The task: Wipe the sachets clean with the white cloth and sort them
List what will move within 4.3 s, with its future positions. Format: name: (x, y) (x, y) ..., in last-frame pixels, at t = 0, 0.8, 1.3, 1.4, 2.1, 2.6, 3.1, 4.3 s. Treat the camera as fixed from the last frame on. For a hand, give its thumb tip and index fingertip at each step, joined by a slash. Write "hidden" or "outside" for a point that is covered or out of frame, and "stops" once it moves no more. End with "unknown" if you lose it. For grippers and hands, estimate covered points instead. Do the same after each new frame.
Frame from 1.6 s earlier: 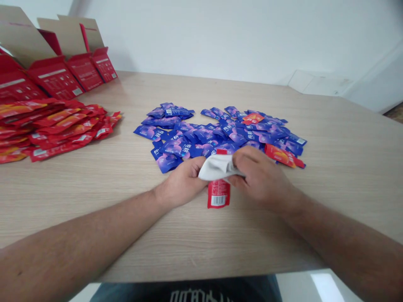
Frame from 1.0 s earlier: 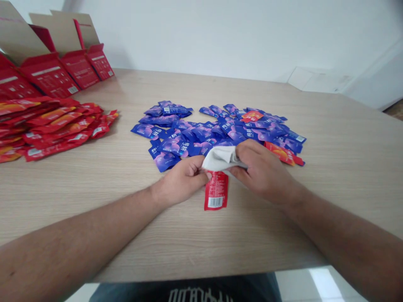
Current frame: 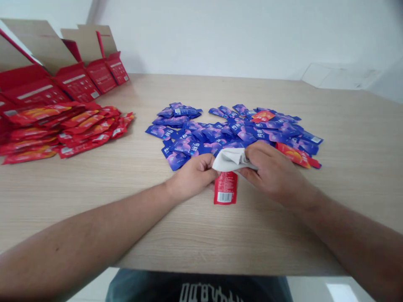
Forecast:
white cloth: (230, 160) (226, 173) (229, 165) (226, 169) (212, 202) (232, 168) (233, 160) (245, 160)
red and orange sachet: (226, 183) (226, 186) (225, 183) (225, 184) (223, 167) (220, 161) (226, 171) (154, 139)
left hand: (225, 175)/(222, 174) (226, 175)/(217, 174) (226, 173)/(217, 172) (226, 174)/(216, 173) (224, 165)/(214, 166) (219, 161)/(212, 160) (226, 168)/(221, 164) (147, 137)/(140, 135)
right hand: (239, 167)/(243, 164) (236, 174)/(240, 172) (236, 171)/(242, 168) (236, 171)/(241, 169) (226, 195)/(226, 191) (236, 176)/(240, 174) (235, 168)/(244, 165) (240, 160)/(252, 161)

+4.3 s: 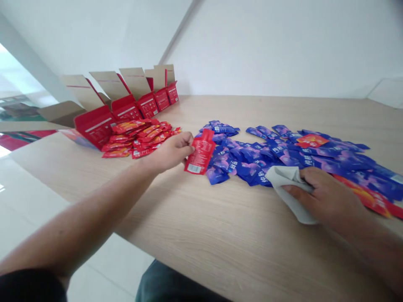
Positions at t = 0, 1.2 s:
white cloth: (290, 186) (283, 192)
right hand: (283, 186)/(299, 189) (281, 195)/(290, 190)

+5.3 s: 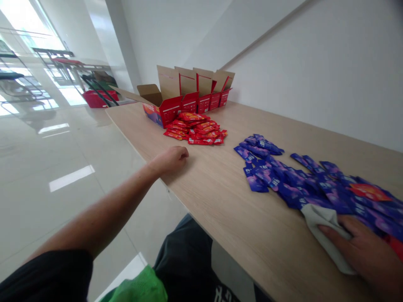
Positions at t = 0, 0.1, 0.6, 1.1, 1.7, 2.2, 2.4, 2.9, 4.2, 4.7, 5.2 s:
white cloth: hidden (325, 228) (310, 217) (309, 216) (308, 216) (362, 242) (321, 236) (326, 234) (364, 227) (305, 230) (322, 224)
red and orange sachet: (370, 192) (370, 192) (370, 192) (383, 190) (382, 184) (307, 207) (302, 218) (305, 210) (306, 222) (307, 220) (302, 228)
left hand: (186, 159)/(188, 159) (198, 165)/(201, 165) (296, 183)/(295, 183) (377, 192)/(368, 178) (363, 173)/(366, 169) (320, 189)/(318, 180) (322, 205)/(317, 194) (308, 199)/(298, 202) (307, 206)/(299, 209) (311, 214)/(303, 214) (314, 216)/(303, 216)

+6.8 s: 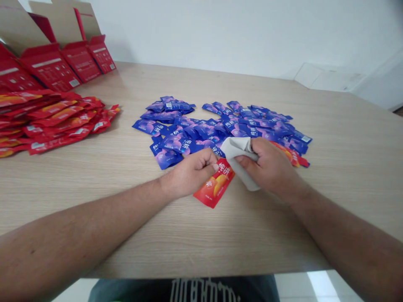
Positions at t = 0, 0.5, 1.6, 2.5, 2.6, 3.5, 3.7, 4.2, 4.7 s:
white cloth: (238, 156) (230, 160) (225, 166) (210, 200) (217, 182) (218, 178) (226, 166) (221, 174) (223, 174)
red and orange sachet: (216, 182) (214, 181) (214, 179) (213, 168) (214, 165) (210, 165) (211, 173) (211, 177) (212, 178)
left hand: (221, 167)/(215, 169) (220, 165)/(213, 168) (221, 159)/(212, 166) (218, 155)/(211, 158) (218, 155)/(212, 158) (216, 154)/(208, 158) (217, 155)/(209, 159) (220, 158)/(211, 165) (220, 159)/(213, 167)
right hand: (235, 161)/(243, 160) (232, 167)/(239, 166) (225, 180)/(231, 178) (224, 189)/(229, 187) (225, 184)/(230, 182) (225, 180)/(231, 178) (226, 176)/(231, 173) stops

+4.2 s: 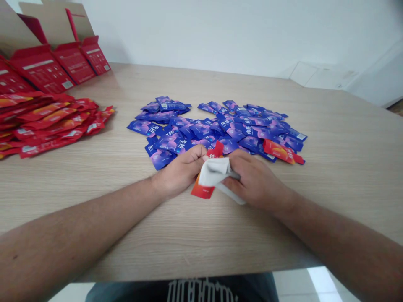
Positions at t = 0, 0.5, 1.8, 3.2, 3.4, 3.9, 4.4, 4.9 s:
white cloth: (216, 173) (218, 173) (217, 176) (212, 183) (218, 171) (201, 200) (216, 172) (219, 172)
red and orange sachet: (205, 176) (206, 178) (205, 177) (208, 168) (206, 174) (210, 165) (205, 178) (206, 179)
right hand: (222, 176)/(227, 174) (223, 176)/(227, 172) (222, 176)/(225, 171) (220, 181)/(225, 178) (221, 179)/(226, 178) (213, 196)/(218, 193) (220, 178)/(227, 175) (222, 174)/(228, 171)

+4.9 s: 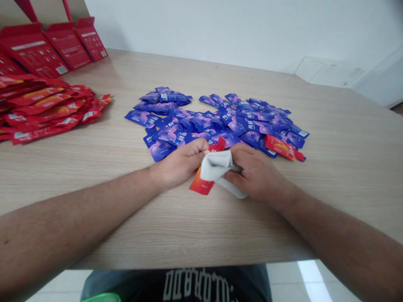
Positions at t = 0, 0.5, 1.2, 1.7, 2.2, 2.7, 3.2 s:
white cloth: (218, 166) (219, 164) (234, 182) (235, 172) (237, 168) (206, 184) (227, 149)
red and orange sachet: (205, 172) (204, 171) (215, 162) (215, 164) (214, 166) (215, 161) (214, 173)
left hand: (216, 154)/(206, 158) (215, 152)/(206, 156) (216, 161)/(214, 162) (210, 160)/(208, 150) (212, 153)/(206, 160) (215, 156)/(207, 159) (218, 162)/(208, 162)
right hand: (222, 168)/(227, 166) (221, 169)/(226, 166) (229, 173)/(220, 168) (231, 160)/(222, 157) (231, 155)/(225, 149) (221, 176)/(223, 172) (226, 163)/(234, 161)

